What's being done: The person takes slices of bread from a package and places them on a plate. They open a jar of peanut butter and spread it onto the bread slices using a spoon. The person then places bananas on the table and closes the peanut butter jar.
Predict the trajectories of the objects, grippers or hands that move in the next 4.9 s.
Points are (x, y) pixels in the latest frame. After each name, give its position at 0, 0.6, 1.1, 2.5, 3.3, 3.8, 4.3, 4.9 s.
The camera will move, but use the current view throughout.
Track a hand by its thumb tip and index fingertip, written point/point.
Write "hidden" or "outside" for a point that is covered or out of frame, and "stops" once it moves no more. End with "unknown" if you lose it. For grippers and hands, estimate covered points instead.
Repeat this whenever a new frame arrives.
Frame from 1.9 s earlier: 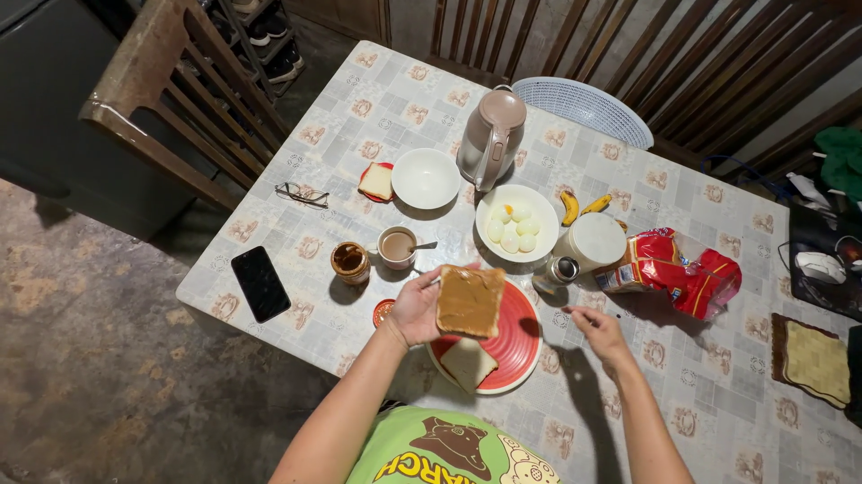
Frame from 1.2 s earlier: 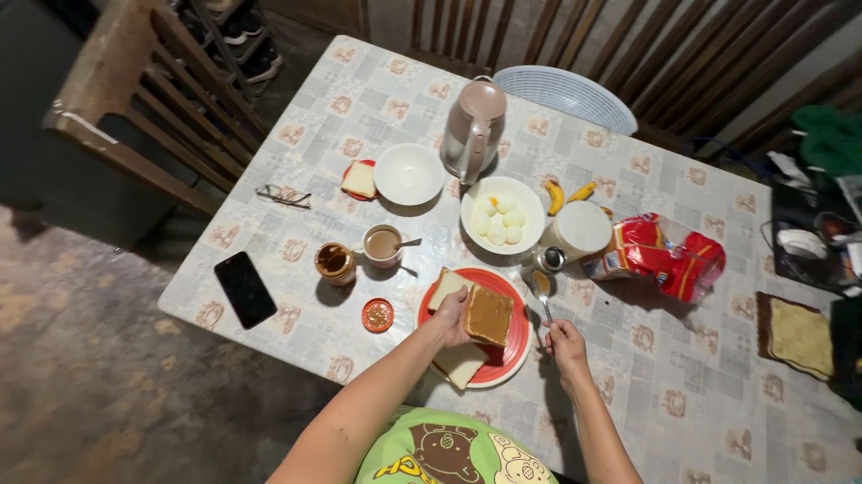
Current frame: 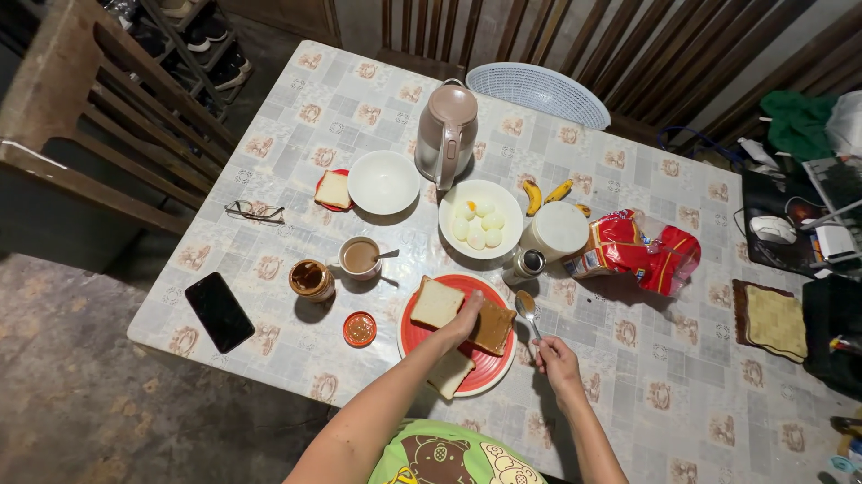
large metal spoon: (531, 319) (522, 315) (518, 298) stops
bunch of small bananas: (547, 195) (547, 195) (547, 195) (547, 195) (545, 198) (539, 184) (524, 131) (386, 169)
left hand: (481, 293)/(480, 291) (462, 298)/(457, 314) (429, 327)/(442, 308) (468, 257)/(470, 253) (492, 203)/(495, 199) (460, 199)/(463, 195) (414, 185)/(415, 174) (375, 177)/(365, 168)
right hand: (542, 343)/(533, 345) (539, 336)/(534, 334) (534, 309)/(531, 302) (583, 202)/(587, 196) (537, 177)/(562, 186) (525, 194)/(542, 176) (508, 145)/(512, 128) (384, 169)/(388, 170)

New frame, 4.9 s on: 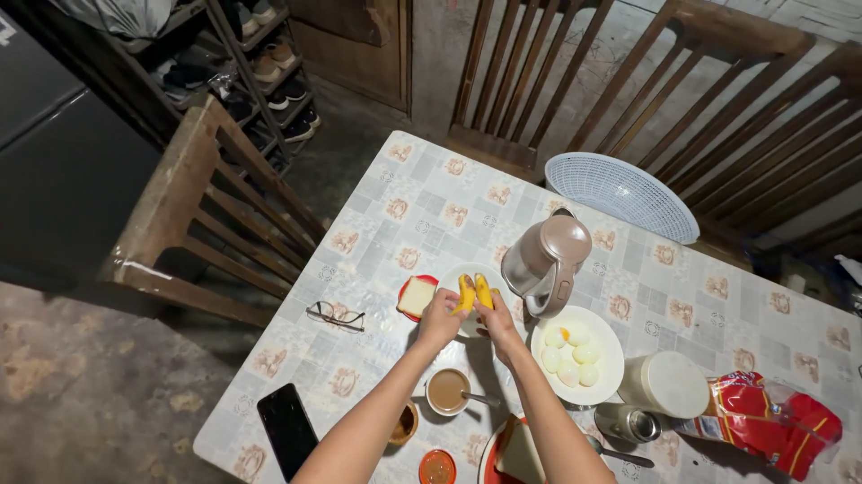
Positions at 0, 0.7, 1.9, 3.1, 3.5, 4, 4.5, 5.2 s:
orange jar lid: (436, 468) (436, 468) (436, 468) (436, 468) (436, 468) (436, 468) (436, 457) (423, 438)
peanut butter jar: (403, 423) (403, 423) (403, 423) (403, 423) (403, 423) (403, 423) (403, 423) (381, 427)
left hand: (465, 311)/(454, 299) (456, 312)/(455, 306) (449, 307)/(447, 315) (325, 395)/(318, 355) (298, 426)/(303, 408) (341, 467)/(335, 444) (372, 483)/(342, 445) (388, 461)/(364, 423)
right hand: (476, 303)/(477, 299) (476, 319)/(479, 297) (499, 308)/(497, 306) (430, 384)/(434, 376) (397, 404)/(396, 413) outside/(451, 463) outside/(439, 471) outside/(431, 414)

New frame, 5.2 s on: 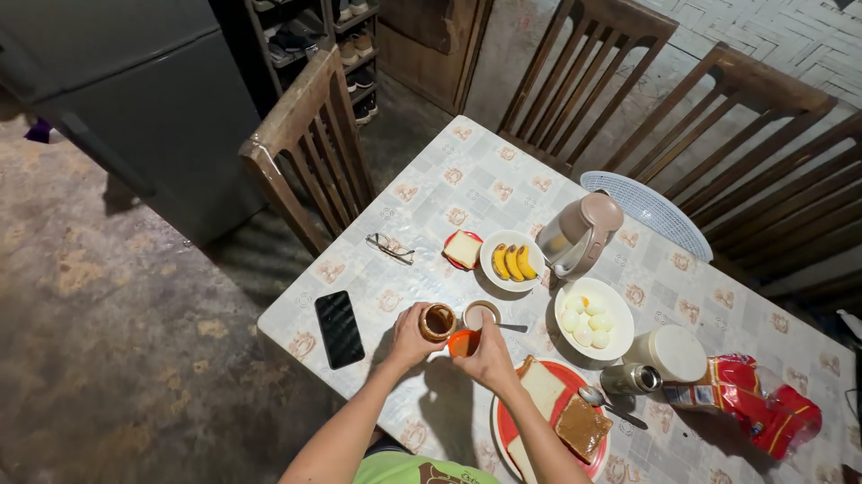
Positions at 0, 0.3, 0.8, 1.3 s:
orange jar lid: (463, 344) (458, 310) (449, 306) (456, 327)
peanut butter jar: (436, 323) (435, 307) (433, 305) (438, 327)
left hand: (445, 340)/(431, 308) (436, 327)/(429, 287) (429, 329)/(439, 286) (423, 352)/(451, 313)
right hand: (456, 354)/(488, 307) (450, 317)/(475, 282) (436, 317)/(448, 280) (439, 324)/(463, 316)

